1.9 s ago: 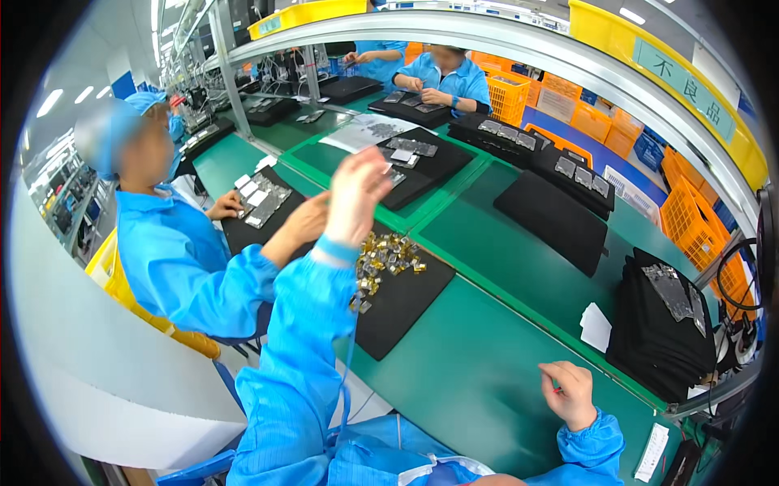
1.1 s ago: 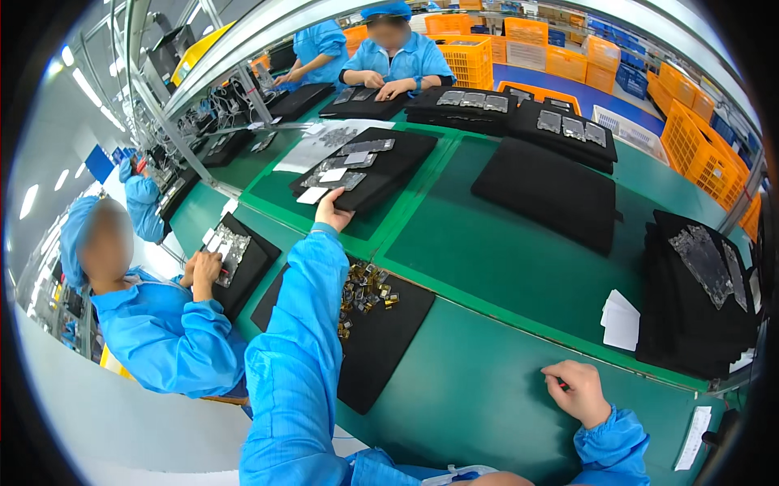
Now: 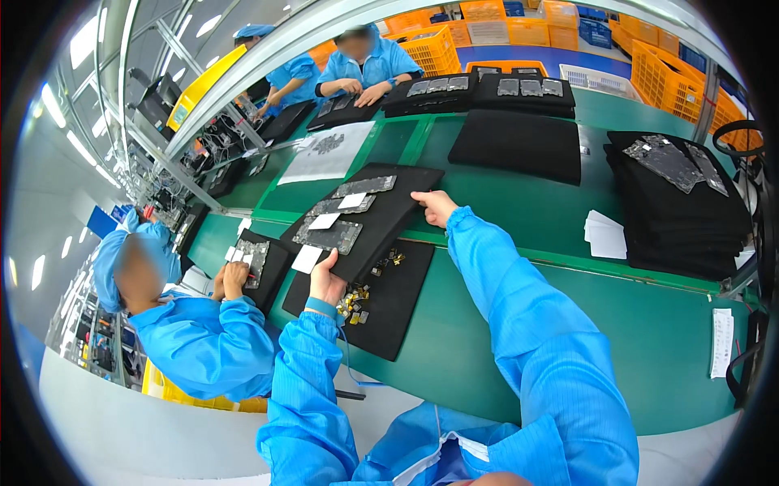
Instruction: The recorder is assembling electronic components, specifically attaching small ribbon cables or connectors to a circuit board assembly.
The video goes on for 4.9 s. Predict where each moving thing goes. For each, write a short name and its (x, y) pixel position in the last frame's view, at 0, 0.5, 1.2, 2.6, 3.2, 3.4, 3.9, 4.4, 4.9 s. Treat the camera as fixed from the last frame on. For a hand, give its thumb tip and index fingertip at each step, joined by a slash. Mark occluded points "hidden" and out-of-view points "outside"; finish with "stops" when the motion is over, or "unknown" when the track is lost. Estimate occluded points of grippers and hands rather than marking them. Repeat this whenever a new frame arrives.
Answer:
black foam tray: (365, 219) (393, 239) (513, 227) (514, 274) (551, 369) (549, 359) (545, 356) (536, 351) (536, 351)
black foam tray: hidden hidden (496, 276) (510, 202) (519, 223) stops
dark circuit board with white tag: (329, 233) (346, 256) (454, 219) (460, 265) (499, 369) (491, 357) (491, 354) (485, 353) (485, 353)
dark circuit board with white tag: (342, 205) (368, 222) (494, 205) (506, 259) (548, 358) (539, 351) (539, 351) (536, 343) (559, 354)
dark circuit board with white tag: (365, 186) (405, 197) (536, 205) (553, 273) (586, 383) (577, 384) (586, 388) (579, 370) (603, 370)
thin red pick tool: hidden hidden hidden (576, 345) (605, 442) (595, 437) (597, 407) (568, 327) hidden
left hand: (334, 248)/(338, 241) (351, 287)/(350, 272) (443, 233)/(438, 229) (407, 248)/(415, 247) (424, 235)/(422, 226) (428, 229)/(425, 224) (470, 316)/(472, 289) (535, 391)/(542, 368) (538, 401)/(554, 378)
right hand: (410, 190)/(418, 197) (458, 239)/(469, 229) (562, 261)/(552, 277) (559, 336)/(568, 350) (591, 438)/(592, 444) (581, 430)/(585, 444) (578, 410)/(584, 390) (556, 343)/(557, 310) (598, 325)/(606, 304)

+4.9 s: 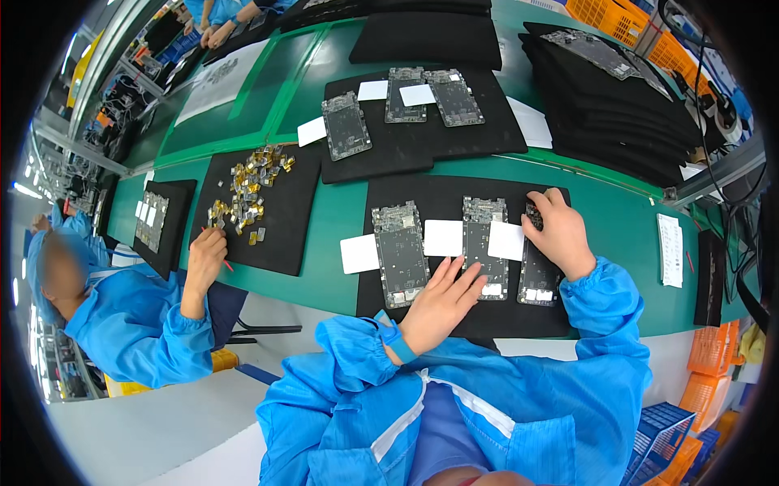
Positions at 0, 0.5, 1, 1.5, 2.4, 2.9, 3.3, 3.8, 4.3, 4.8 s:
dark circuit board with white tag: (400, 254) (407, 247) (389, 241) stops
dark circuit board with white tag: (484, 248) (436, 223) stops
dark circuit board with white tag: (540, 253) (529, 253) (496, 231) stops
thin red pick tool: hidden hidden hidden hidden hidden (388, 215) (398, 221) (414, 228) (430, 236) (428, 240)
handful of small gold ribbon connectors: hidden hidden hidden (264, 191) (291, 216) (284, 202) (258, 202) (353, 230) (366, 260) hidden
small module with gold ribbon cable: hidden hidden hidden hidden hidden hidden hidden (354, 229) (389, 243) (394, 256)
left hand: (471, 304)/(484, 277) (426, 301)/(409, 251) (305, 237)/(280, 216) (278, 201)/(276, 196) (280, 209)/(285, 204) (276, 194)/(278, 188) (251, 185)/(252, 180) (342, 223)/(350, 216) (365, 236)/(383, 237) (397, 259)/(399, 262)
right hand: (526, 217)/(533, 195) (554, 250)/(577, 232) (573, 241)/(588, 222) (544, 242)/(547, 230) (416, 290)/(417, 278) (369, 229)/(372, 225) (379, 231)/(382, 229) (360, 232)/(363, 226) (401, 242)/(402, 238) (397, 260)/(401, 247)

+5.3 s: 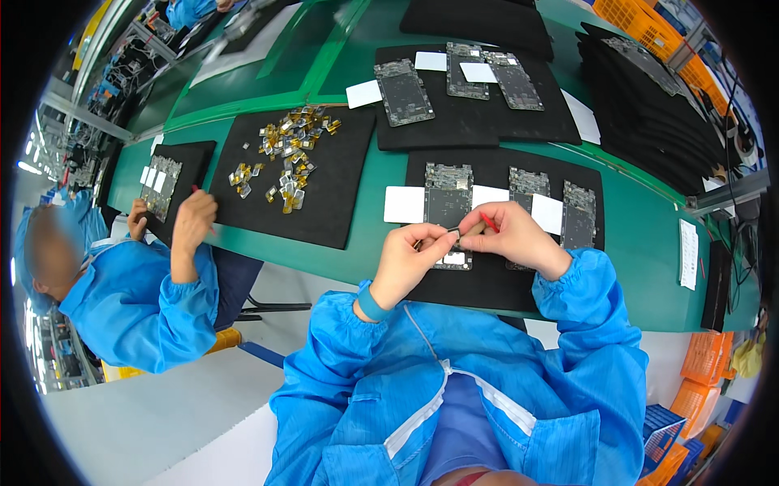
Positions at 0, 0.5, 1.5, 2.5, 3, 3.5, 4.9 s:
thin red pick tool: (489, 222) (483, 224) (470, 229) (458, 245) (475, 213) (524, 226) (541, 240)
handful of small gold ribbon connectors: hidden hidden hidden hidden (417, 223) (490, 242) hidden
small module with gold ribbon cable: (455, 233) (450, 240) (451, 250) (457, 250) stops
small module with gold ribbon cable: hidden hidden hidden hidden hidden (505, 243) (522, 249)
left hand: (452, 233)/(452, 241) (448, 268)/(444, 236) (449, 272)/(444, 244) (439, 238)/(445, 215) (420, 194)/(445, 200) (498, 219)/(516, 216) (516, 259)/(515, 247)
right hand: (461, 242)/(458, 234) (456, 239)/(457, 232) (462, 245)/(470, 235) (461, 249)/(462, 243) (484, 215)/(479, 213) (511, 248)/(512, 223) (531, 251)/(534, 245)

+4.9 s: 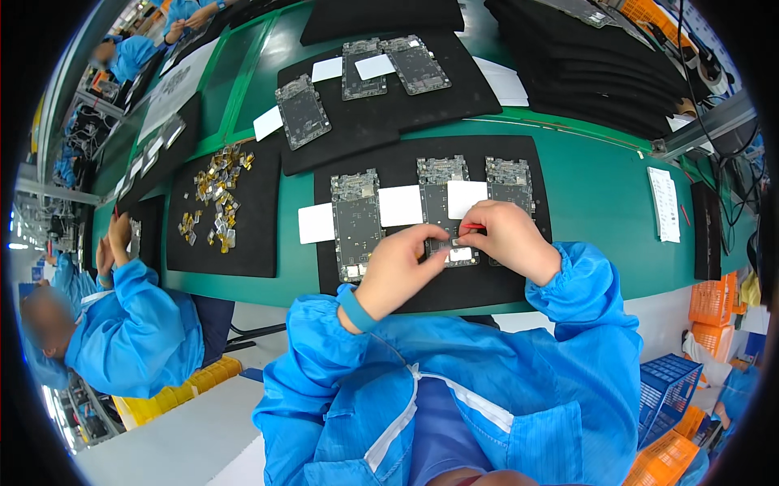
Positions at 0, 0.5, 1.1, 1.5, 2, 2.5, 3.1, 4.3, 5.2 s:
thin red pick tool: (472, 227) hidden hidden hidden hidden (510, 249) (533, 242) hidden hidden
small module with gold ribbon cable: hidden hidden hidden hidden hidden (480, 243) (513, 240) (521, 238) (522, 241)
left hand: (442, 254)/(442, 242) (452, 258)/(447, 232) (442, 231)/(443, 202) (445, 232)/(445, 202) (436, 204)/(446, 193) (460, 200)/(493, 210) (486, 214)/(498, 217) (509, 229)/(506, 210) (507, 207)/(503, 185)
right hand: (463, 241)/(466, 233) (470, 237)/(476, 226) (461, 248)/(463, 238) (462, 244)/(464, 234) (475, 234)/(480, 215) (493, 257)/(484, 230) (521, 236)/(521, 232) (530, 234)/(542, 224) (518, 236)/(528, 217)

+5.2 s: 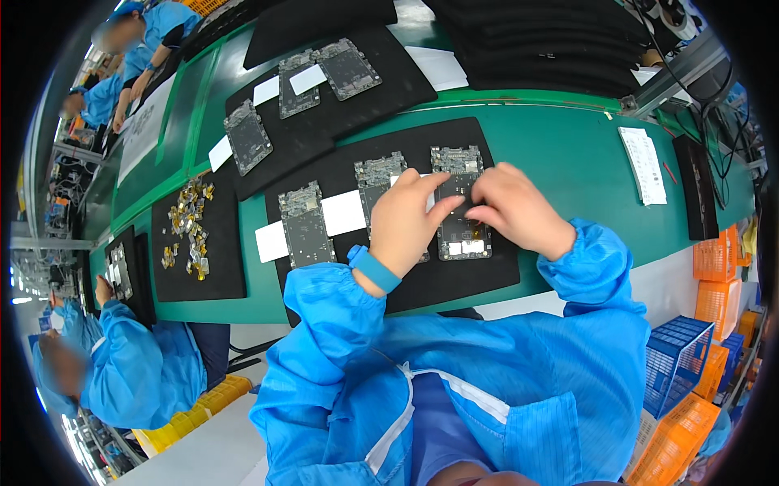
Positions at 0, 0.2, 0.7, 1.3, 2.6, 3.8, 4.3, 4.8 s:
thin red pick tool: hidden (512, 235) (494, 246) hidden (489, 226) hidden hidden (514, 209)
handful of small gold ribbon connectors: hidden (427, 228) (454, 240) hidden hidden hidden hidden hidden
left hand: (452, 196)/(448, 173) (404, 162)/(452, 183) (422, 193)/(471, 206) (467, 240)/(468, 235) (458, 260)/(451, 221) (460, 263)/(457, 214) (442, 253)/(459, 211) (310, 217)/(289, 186)
right hand: (471, 224)/(478, 203) (472, 261)/(485, 222) (460, 247)/(460, 231) (475, 241)/(479, 228) (473, 232)/(476, 225) (487, 234)/(488, 227) (491, 251)/(488, 248) (526, 217)/(512, 209)

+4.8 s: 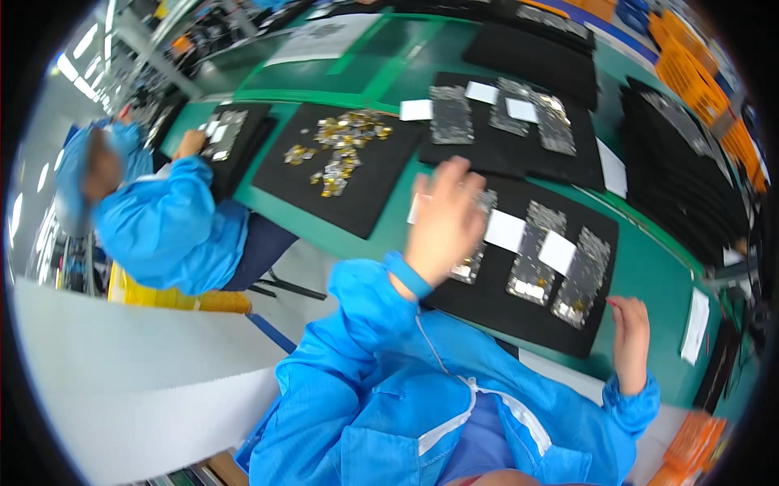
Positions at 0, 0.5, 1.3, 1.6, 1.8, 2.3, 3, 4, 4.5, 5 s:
thin red pick tool: (612, 303) (556, 276) (543, 271) (538, 269) (562, 268) (557, 269) (549, 274) (534, 276) (552, 273) hidden
small module with gold ribbon cable: hidden hidden (492, 247) (516, 282) (546, 266) (533, 274) (526, 276) (524, 276) (532, 282) (532, 285)
left hand: (474, 215)/(476, 180) (354, 160)/(352, 160) (476, 242)/(476, 252) (510, 280)/(512, 286) (514, 261)/(523, 264) (527, 281)/(520, 275) (519, 282)/(521, 267) (519, 281)/(519, 268) (527, 261)/(533, 248) (535, 263)/(546, 239)
right hand: (616, 312)/(611, 301) (567, 287)/(559, 278) (510, 258)/(514, 243) (521, 286)/(530, 277) (540, 281)/(547, 276) (534, 284)/(535, 270) (535, 280)/(535, 274) (532, 284)/(536, 280) (548, 287)/(553, 273) (548, 296)/(547, 292)

